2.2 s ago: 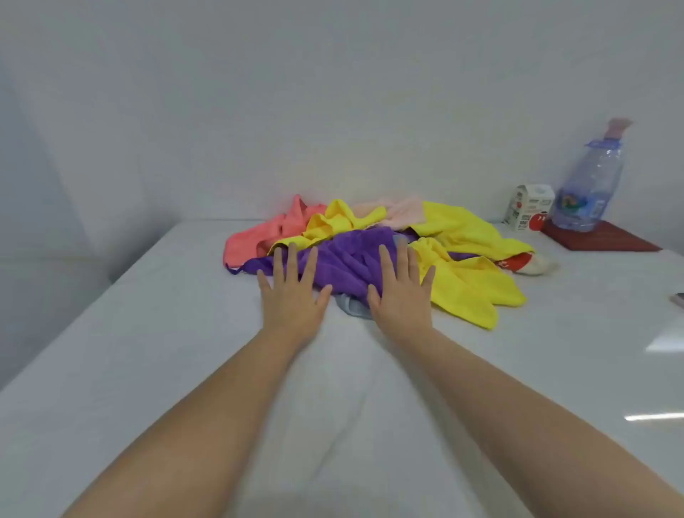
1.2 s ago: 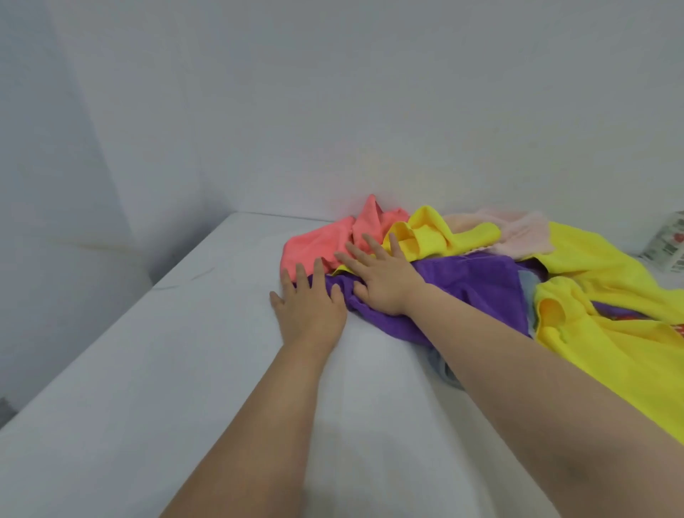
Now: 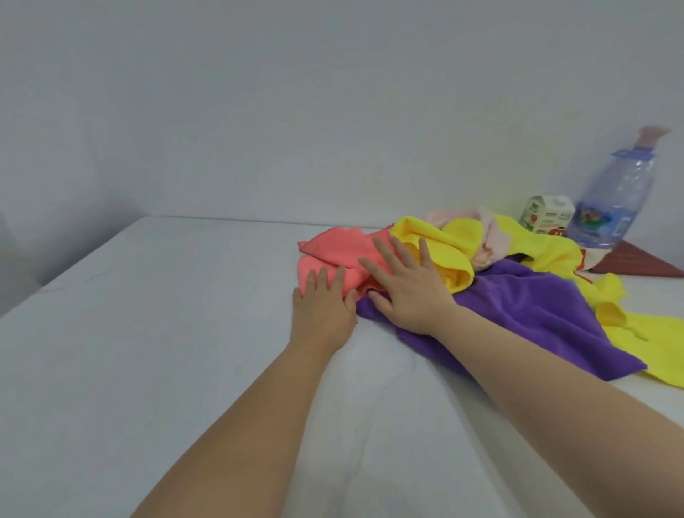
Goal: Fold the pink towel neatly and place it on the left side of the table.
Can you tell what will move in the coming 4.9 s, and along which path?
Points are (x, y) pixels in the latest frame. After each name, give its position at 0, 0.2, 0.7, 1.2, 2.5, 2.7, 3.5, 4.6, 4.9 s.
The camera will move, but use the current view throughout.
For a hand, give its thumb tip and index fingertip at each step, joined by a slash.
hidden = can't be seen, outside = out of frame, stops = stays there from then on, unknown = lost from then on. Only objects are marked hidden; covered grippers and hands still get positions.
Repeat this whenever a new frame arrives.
coral pink towel: (342, 254) (345, 255) (401, 248) (392, 251) (356, 391) (356, 407) (324, 440) (309, 373) (303, 379)
purple towel: (524, 318) (528, 315) (567, 309) (569, 331) stops
yellow towel: (440, 248) (439, 248) (486, 246) (479, 257) stops
pale peach cloth: (481, 232) (480, 233) (515, 221) (522, 228) stops
yellow towel: (641, 336) (632, 332) (632, 289) (644, 307) stops
yellow towel: (543, 248) (545, 250) (573, 247) stops
left hand: (350, 289)/(339, 263) (343, 287)/(330, 263) (346, 289)/(330, 264) (353, 292)/(337, 269) (278, 325)/(285, 318) (320, 402)/(315, 327) (264, 366)/(274, 330) (256, 362)/(240, 329) (275, 351)/(279, 318)
right hand: (371, 297)/(369, 269) (370, 277)/(370, 252) (429, 261)/(437, 243) (399, 257)/(397, 262) (401, 372)/(390, 339) (386, 350)/(401, 373) (430, 358)/(429, 373) (416, 359)/(434, 377) (410, 356)/(417, 376)

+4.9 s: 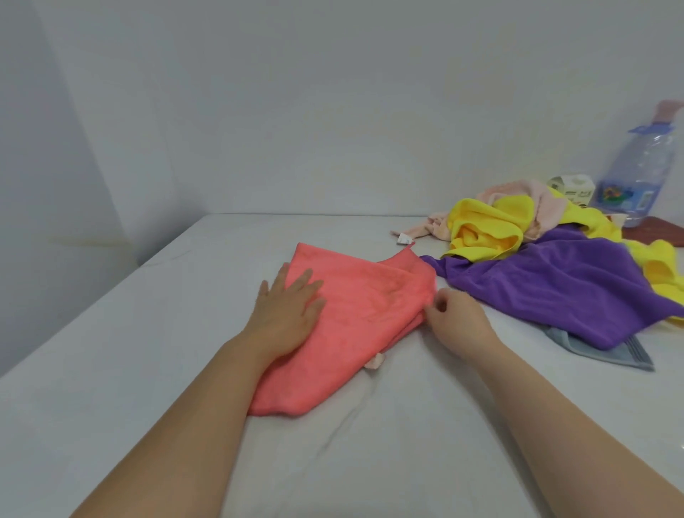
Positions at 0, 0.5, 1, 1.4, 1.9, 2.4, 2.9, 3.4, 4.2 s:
coral pink towel: (342, 320) (345, 323) (374, 339) (375, 383) (379, 382) (378, 367) (346, 263) (341, 291) (340, 293)
left hand: (320, 295)/(322, 275) (337, 317)/(331, 292) (336, 317)/(326, 291) (349, 300)/(336, 300) (310, 281)/(303, 256) (269, 266)/(271, 268) (271, 185)/(285, 184) (247, 293)/(257, 276) (238, 296)/(258, 286)
right hand: (428, 302)/(434, 316) (419, 309)/(408, 305) (468, 277)/(467, 262) (406, 301)/(434, 318) (417, 275)/(412, 269) (446, 260)/(445, 256) (418, 185)/(415, 193) (421, 287)/(420, 288) (428, 317)/(415, 316)

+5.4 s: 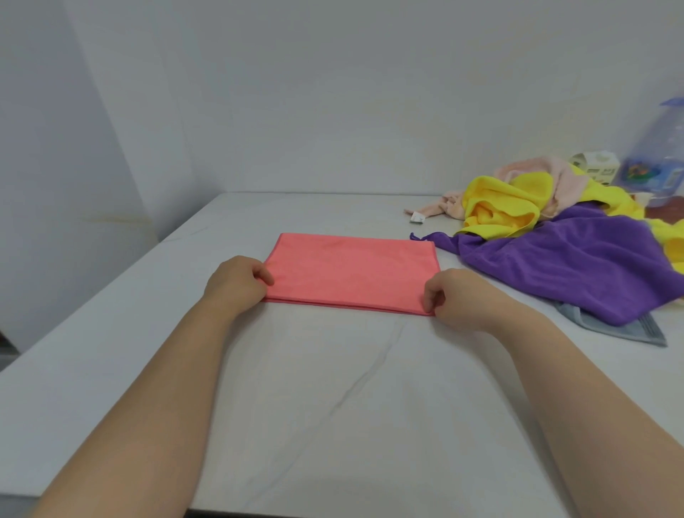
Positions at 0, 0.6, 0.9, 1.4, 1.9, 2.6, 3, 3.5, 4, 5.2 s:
coral pink towel: (353, 272) (353, 274) (353, 273) (368, 314) (362, 317) (371, 315) (373, 315) (377, 308) (377, 297) (378, 244)
left hand: (250, 286)/(274, 282) (253, 289)/(265, 291) (314, 280)/(315, 265) (335, 269)/(343, 264) (325, 287)/(313, 262) (312, 284)/(296, 262) (316, 284)/(311, 257) (347, 245)/(341, 208) (388, 218)/(391, 216) (300, 111)/(302, 113)
right hand: (447, 306)/(430, 314) (450, 304)/(431, 307) (407, 283)/(410, 283) (435, 259)/(437, 264) (375, 278)/(382, 259) (436, 266)/(435, 252) (440, 271)/(441, 264) (424, 239)/(429, 224) (416, 218)/(428, 200) (444, 118)/(445, 123)

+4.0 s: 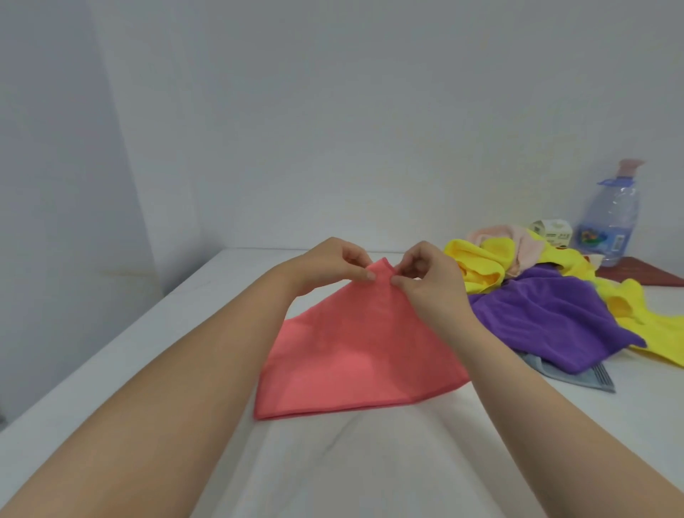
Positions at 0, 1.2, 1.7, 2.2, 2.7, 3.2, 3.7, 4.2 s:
coral pink towel: (363, 347) (364, 301) (352, 337) (356, 339) (356, 355) (356, 356) stops
left hand: (372, 280)/(375, 278) (303, 199)/(305, 200) (301, 277)/(306, 275) (307, 291)/(307, 290) (299, 360)/(309, 347) (304, 375)/(315, 364) (337, 318)/(344, 302) (340, 338)/(332, 316)
right hand: (395, 280)/(403, 267) (413, 205)/(414, 208) (404, 284)/(399, 288) (407, 290)/(397, 299) (411, 361)/(402, 358) (418, 368)/(408, 372) (382, 321)/(372, 303) (369, 339)/(376, 319)

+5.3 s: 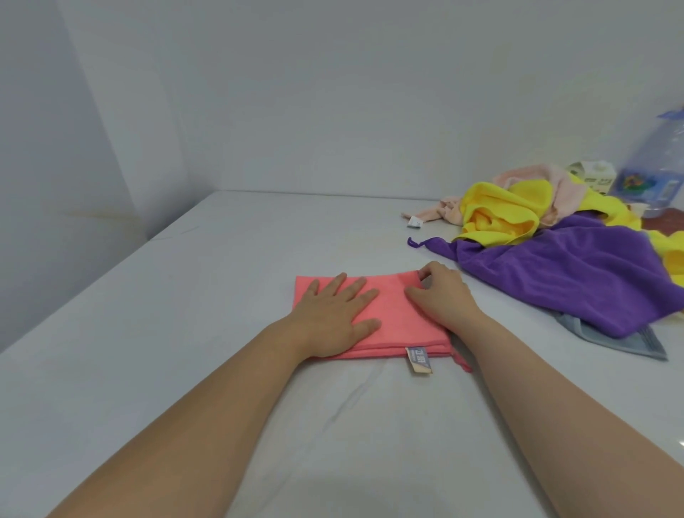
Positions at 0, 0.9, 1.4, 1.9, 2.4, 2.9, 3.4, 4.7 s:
coral pink towel: (374, 315) (370, 304) (393, 309) (381, 325) (377, 309) (376, 292) (378, 311) (380, 318)
left hand: (377, 319)/(377, 284) (361, 254)/(363, 255) (353, 264)/(354, 261) (329, 287)/(332, 288) (314, 280)/(322, 275) (318, 274)/(335, 273) (330, 299)/(341, 262) (372, 349)/(372, 289)
right hand: (410, 286)/(415, 279) (397, 273)/(394, 256) (422, 243)/(415, 243) (411, 304)/(427, 298) (411, 287)/(411, 286) (418, 280)/(413, 269) (413, 296)/(402, 277) (391, 349)/(393, 291)

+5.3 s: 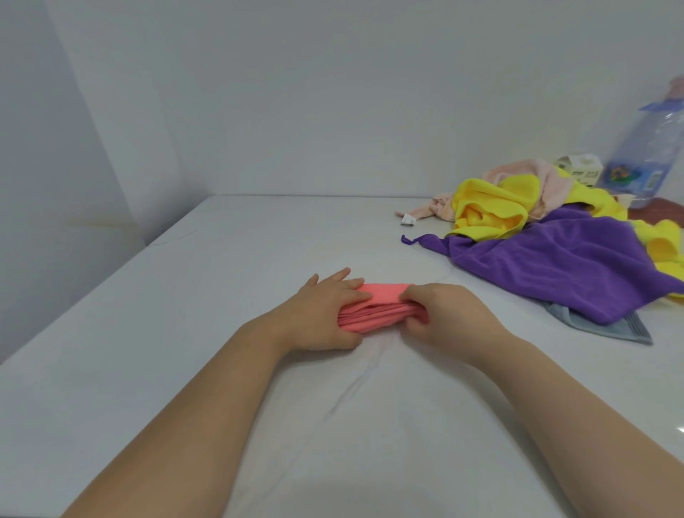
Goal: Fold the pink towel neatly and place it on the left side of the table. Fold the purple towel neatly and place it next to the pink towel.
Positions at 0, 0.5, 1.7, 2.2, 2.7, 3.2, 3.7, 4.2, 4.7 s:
coral pink towel: (379, 307) (368, 306) (221, 260) (215, 253) (219, 257) stops
purple towel: (575, 262) (575, 262) (575, 262) (575, 262) (575, 262) (570, 258) (411, 298) (415, 333) (409, 331)
left hand: (360, 336)/(376, 286) (330, 281)/(333, 264) (253, 268)/(254, 242) (249, 258)/(248, 236) (370, 281)/(360, 258) (361, 282)/(360, 262) (326, 249)/(324, 241) (341, 261)/(341, 268) (345, 257)/(333, 284)
right hand: (409, 311)/(403, 302) (445, 257)/(448, 244) (315, 266)/(322, 260) (321, 265)/(324, 270) (404, 271)/(407, 257) (453, 277)/(462, 266) (387, 284)/(412, 264) (420, 272)/(431, 265) (425, 270)/(413, 257)

